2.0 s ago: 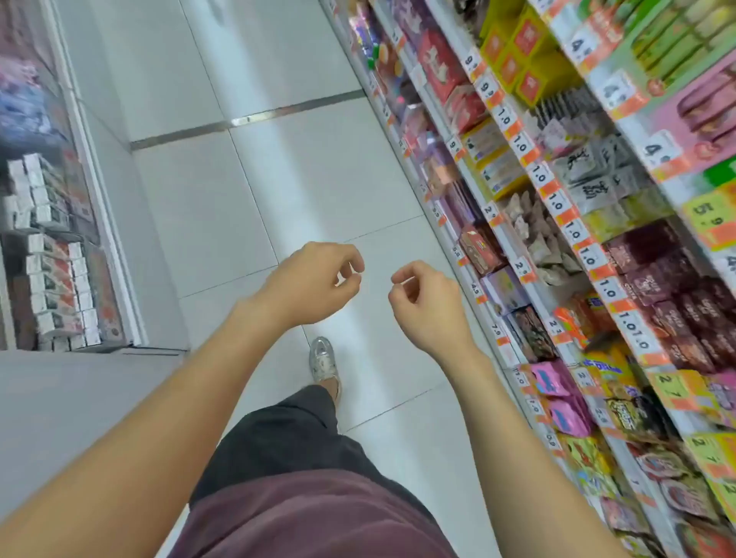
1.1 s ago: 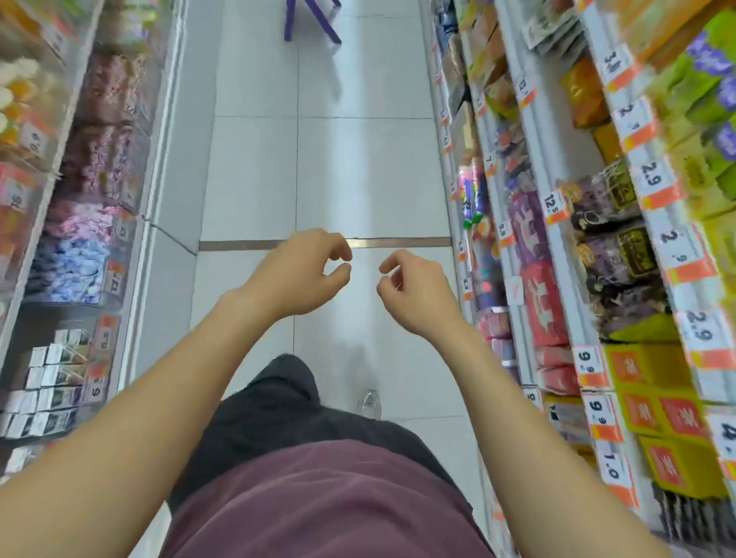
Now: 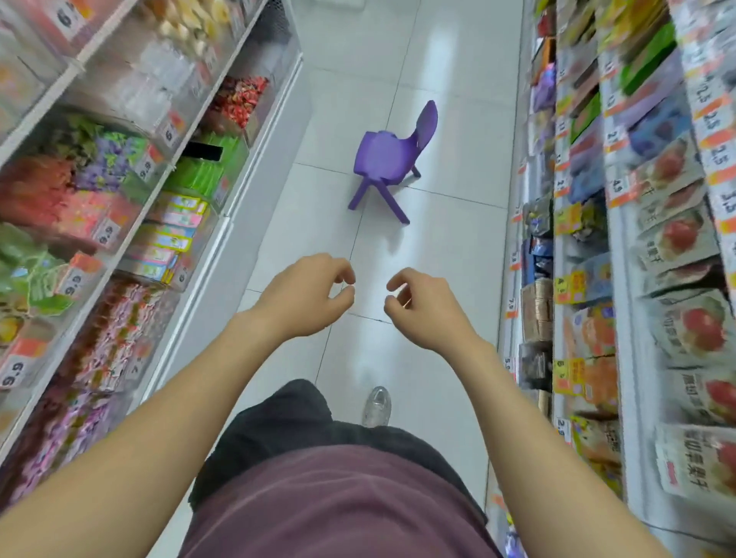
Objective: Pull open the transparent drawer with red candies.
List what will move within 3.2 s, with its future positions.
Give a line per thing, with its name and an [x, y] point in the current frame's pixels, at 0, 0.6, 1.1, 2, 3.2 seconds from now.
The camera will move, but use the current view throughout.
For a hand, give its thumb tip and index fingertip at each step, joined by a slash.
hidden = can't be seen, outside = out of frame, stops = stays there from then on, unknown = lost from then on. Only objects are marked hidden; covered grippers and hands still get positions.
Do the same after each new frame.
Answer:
left hand: [351, 288]/[352, 283] [299, 52]/[300, 59] outside outside [279, 67]/[274, 75]
right hand: [392, 298]/[390, 291] [340, 56]/[337, 60] outside outside [278, 47]/[273, 49]

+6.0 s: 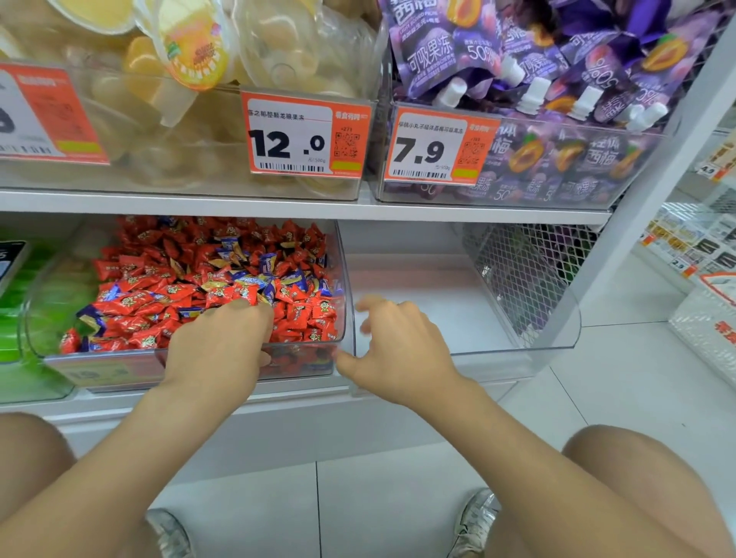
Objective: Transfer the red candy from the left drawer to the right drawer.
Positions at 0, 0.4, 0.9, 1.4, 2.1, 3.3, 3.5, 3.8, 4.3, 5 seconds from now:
transparent drawer full of red and blue candies: [195, 301] [195, 299] [184, 325] stops
small bunch of red candies: hidden hidden hidden hidden hidden [387, 326] [362, 314] [359, 305] hidden hidden
left hand: [266, 350]/[256, 337] [274, 344]/[243, 334] [276, 377]/[270, 359] [360, 384]/[331, 321] [332, 369]/[316, 347] [319, 329]/[329, 301] [334, 363]/[332, 309] [311, 384]/[327, 323] [285, 327]/[284, 315] [282, 271]/[293, 260]
right hand: [339, 345]/[357, 313] [318, 374]/[306, 356] [334, 390]/[318, 382] [354, 327]/[337, 299] [363, 300]/[357, 286] [379, 317]/[393, 329] [369, 299]/[377, 302] [357, 309]/[334, 304] [293, 366]/[312, 325] [314, 279]/[309, 257]

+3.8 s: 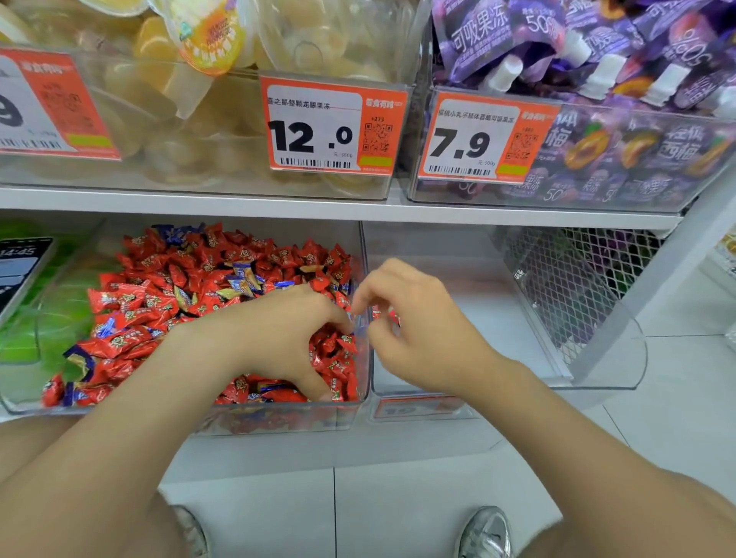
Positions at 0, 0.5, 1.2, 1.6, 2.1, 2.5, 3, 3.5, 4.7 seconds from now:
small bunch of red candies: hidden hidden [348, 283] [417, 316] [414, 354] hidden hidden hidden hidden
small bunch of red candies: hidden hidden [302, 280] [361, 283] [402, 320] hidden hidden hidden hidden
small bunch of red candies: hidden hidden hidden hidden hidden hidden [301, 257] [298, 297] [443, 329]
small bunch of red candies: hidden hidden hidden hidden hidden hidden [288, 268] [271, 287] [412, 308]
left hand: [332, 399]/[350, 332] [305, 334]/[304, 322] [303, 276]/[316, 264] [356, 280]/[369, 266] [422, 279]/[437, 272] [295, 300]/[281, 264] [296, 296]/[291, 290] [283, 324]/[296, 287] [420, 321]/[437, 296]
right hand: [384, 320]/[358, 314] [312, 378]/[334, 334] [338, 285]/[332, 261] [402, 312]/[404, 313] [458, 306]/[435, 300] [329, 327]/[312, 316] [312, 282]/[309, 265] [307, 312]/[301, 295] [448, 293]/[425, 295]

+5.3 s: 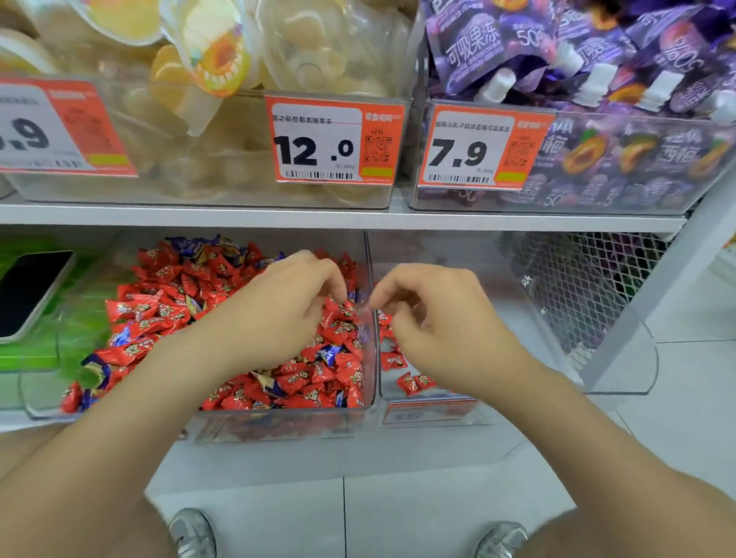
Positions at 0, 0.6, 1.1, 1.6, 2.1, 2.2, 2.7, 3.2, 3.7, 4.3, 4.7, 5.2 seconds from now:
red wrapped candy: hidden hidden hidden hidden [347, 320] [360, 287] hidden hidden hidden hidden hidden hidden
small bunch of red candies: hidden hidden hidden hidden hidden hidden hidden hidden [344, 275] [438, 309] hidden hidden
small bunch of red candies: hidden hidden hidden hidden [306, 354] [302, 338] [294, 332] [287, 326] [302, 304] [338, 275] [429, 300] hidden
left hand: [317, 301]/[346, 301] [310, 371]/[314, 347] [304, 325]/[333, 324] [322, 392]/[316, 359] [310, 364]/[321, 350] [316, 343]/[320, 343] [268, 284]/[276, 286] [301, 345]/[307, 305] [310, 314]/[310, 296] [345, 279]/[346, 256] [443, 314]/[449, 265] [326, 350]/[344, 321]
right hand: [407, 308]/[373, 308] [310, 344]/[306, 343] [387, 294]/[370, 305] [359, 368]/[348, 357] [335, 333]/[338, 324] [357, 294]/[351, 293] [347, 306]/[324, 283] [337, 343]/[320, 322] [335, 281]/[322, 268] [412, 316]/[413, 327] [477, 301]/[453, 313] [415, 307]/[389, 317]

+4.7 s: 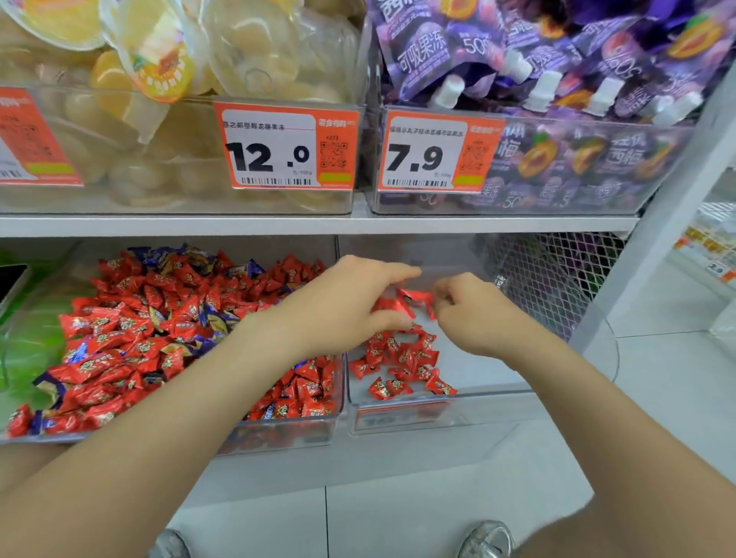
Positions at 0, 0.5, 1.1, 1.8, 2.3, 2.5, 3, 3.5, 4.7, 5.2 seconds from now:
small bunch of red candies: hidden hidden hidden [274, 308] [281, 307] [282, 289] [376, 300] hidden hidden hidden
small bunch of red candies: hidden hidden hidden hidden [305, 380] [314, 310] [428, 318] hidden hidden hidden
small bunch of red candies: hidden hidden hidden hidden hidden hidden hidden hidden [296, 298] [282, 292]
left hand: [411, 318]/[417, 268] [297, 358]/[315, 327] [335, 378]/[334, 349] [281, 315]/[267, 315] [285, 312]/[283, 308] [289, 295]/[295, 302] [389, 306]/[386, 297] [309, 362]/[314, 360] [323, 310]/[315, 321] [294, 297]/[316, 293]
right hand: [446, 303]/[424, 316] [382, 311]/[356, 322] [357, 309]/[339, 314] [273, 371]/[300, 350] [302, 392]/[288, 388] [304, 321]/[286, 313] [409, 322]/[401, 310] [382, 314]/[362, 320] [320, 322]/[296, 267] [309, 302]/[299, 294]

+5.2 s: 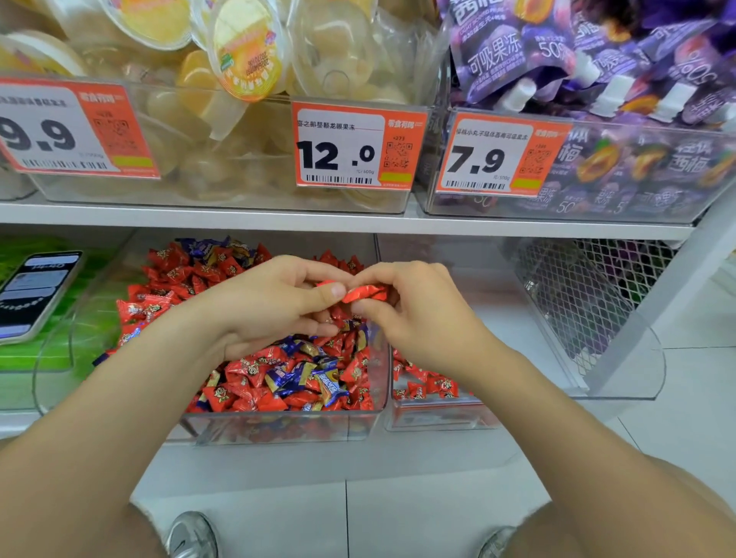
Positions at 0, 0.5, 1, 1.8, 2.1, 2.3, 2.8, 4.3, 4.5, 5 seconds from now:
small bunch of red candies: [330, 288] [391, 288] hidden hidden hidden hidden hidden hidden hidden hidden
red wrapped candy: [366, 295] [435, 314] hidden hidden hidden hidden hidden hidden hidden hidden
small bunch of red candies: hidden hidden hidden [286, 298] [275, 292] [275, 293] [278, 312] [412, 327] hidden hidden
small bunch of red candies: hidden hidden hidden hidden [293, 303] [292, 295] [295, 325] [437, 327] hidden hidden
left hand: [342, 293]/[362, 291] [390, 300]/[413, 282] [368, 291]/[385, 291] [263, 297]/[292, 302] [268, 314]/[293, 291] [271, 316]/[279, 288] [276, 333]/[294, 305] [404, 287]/[421, 278] [360, 322]/[372, 322] [299, 313]/[314, 304]
right hand: [357, 299]/[347, 291] [434, 312]/[429, 315] [428, 304]/[403, 302] [317, 314]/[309, 310] [312, 293]/[311, 294] [285, 314]/[286, 292] [281, 346]/[295, 315] [444, 297]/[431, 297] [446, 310]/[412, 316] [395, 314]/[368, 318]

